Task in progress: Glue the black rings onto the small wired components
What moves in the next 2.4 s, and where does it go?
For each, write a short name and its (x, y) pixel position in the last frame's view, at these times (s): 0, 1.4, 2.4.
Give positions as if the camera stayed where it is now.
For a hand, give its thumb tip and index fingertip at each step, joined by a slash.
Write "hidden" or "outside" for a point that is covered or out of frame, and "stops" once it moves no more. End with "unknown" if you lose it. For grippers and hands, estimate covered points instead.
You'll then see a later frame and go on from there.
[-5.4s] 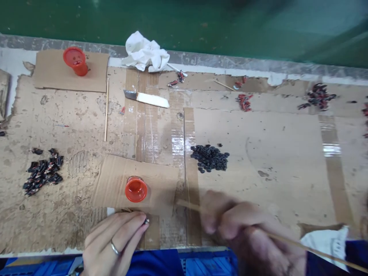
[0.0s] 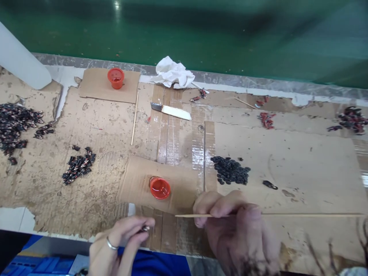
long wooden glue stick: (270, 215) outside (241, 239)
small dark wired component: (145, 228) (168, 224) (179, 231)
left hand: (143, 232)/(150, 221) (159, 224)/(168, 217) (179, 230)/(181, 229)
right hand: (245, 200)/(215, 219) (303, 177)/(267, 171) (218, 209)/(212, 218)

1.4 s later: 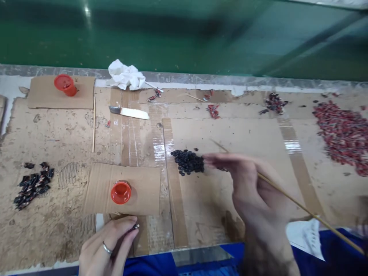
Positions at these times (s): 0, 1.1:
long wooden glue stick: (282, 192) (196, 225)
left hand: (128, 229)/(135, 220) (139, 232)/(144, 230)
right hand: (228, 161)/(209, 159) (179, 201)/(174, 211)

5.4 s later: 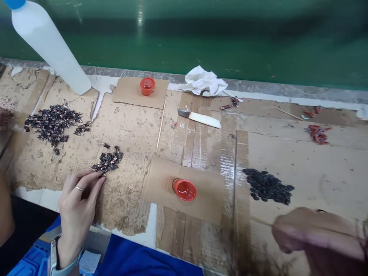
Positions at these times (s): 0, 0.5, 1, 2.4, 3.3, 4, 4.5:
long wooden glue stick: hidden (305, 238) (309, 211) outside (317, 219) (297, 245) (304, 270)
small dark wired component: (103, 175) (123, 194) (151, 222) (192, 233) (188, 225) (195, 231) (208, 245)
small black ring: hidden hidden hidden hidden hidden (247, 194) (236, 227)

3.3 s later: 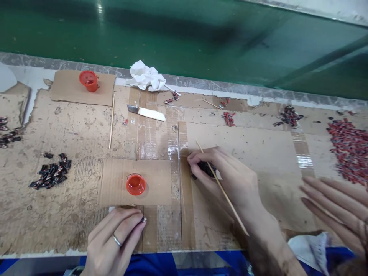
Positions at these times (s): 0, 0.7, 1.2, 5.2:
long wooden glue stick: (222, 189) (215, 212) (214, 233) (205, 208)
small dark wired component: (143, 220) (145, 228) (154, 237) (213, 185)
small black ring: hidden (186, 178) (175, 211) hidden
left hand: (134, 224)/(145, 216) (140, 232)/(146, 224) (148, 235)/(154, 234) (29, 203)/(30, 190)
right hand: (193, 166)/(192, 170) (189, 183)/(194, 197) (179, 213)/(196, 239) (166, 193)/(161, 205)

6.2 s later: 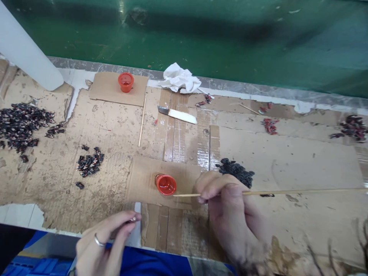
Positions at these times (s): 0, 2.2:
long wooden glue stick: (270, 192) (262, 221)
small dark wired component: (133, 220) (177, 218)
left hand: (123, 226)/(135, 215) (153, 222)/(165, 213)
right hand: (227, 183)/(203, 202) (234, 195)/(229, 192)

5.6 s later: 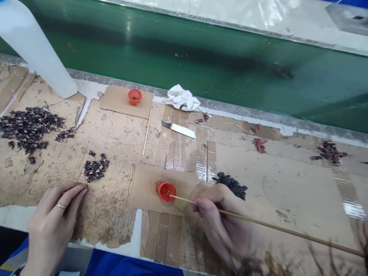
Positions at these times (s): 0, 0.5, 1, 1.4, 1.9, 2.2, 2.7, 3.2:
long wooden glue stick: (267, 225) (240, 211) (280, 217) (256, 230) (266, 254) (272, 271) (252, 196) (267, 241)
small dark wired component: (86, 184) (116, 205) (154, 232) (178, 233) (175, 231) (177, 241) (171, 236) (181, 237)
small black ring: hidden hidden hidden hidden hidden hidden (217, 176) (215, 208)
right hand: (193, 191)/(200, 214) (177, 183)/(184, 202) (236, 198)/(217, 220) (236, 216)/(214, 240) unknown

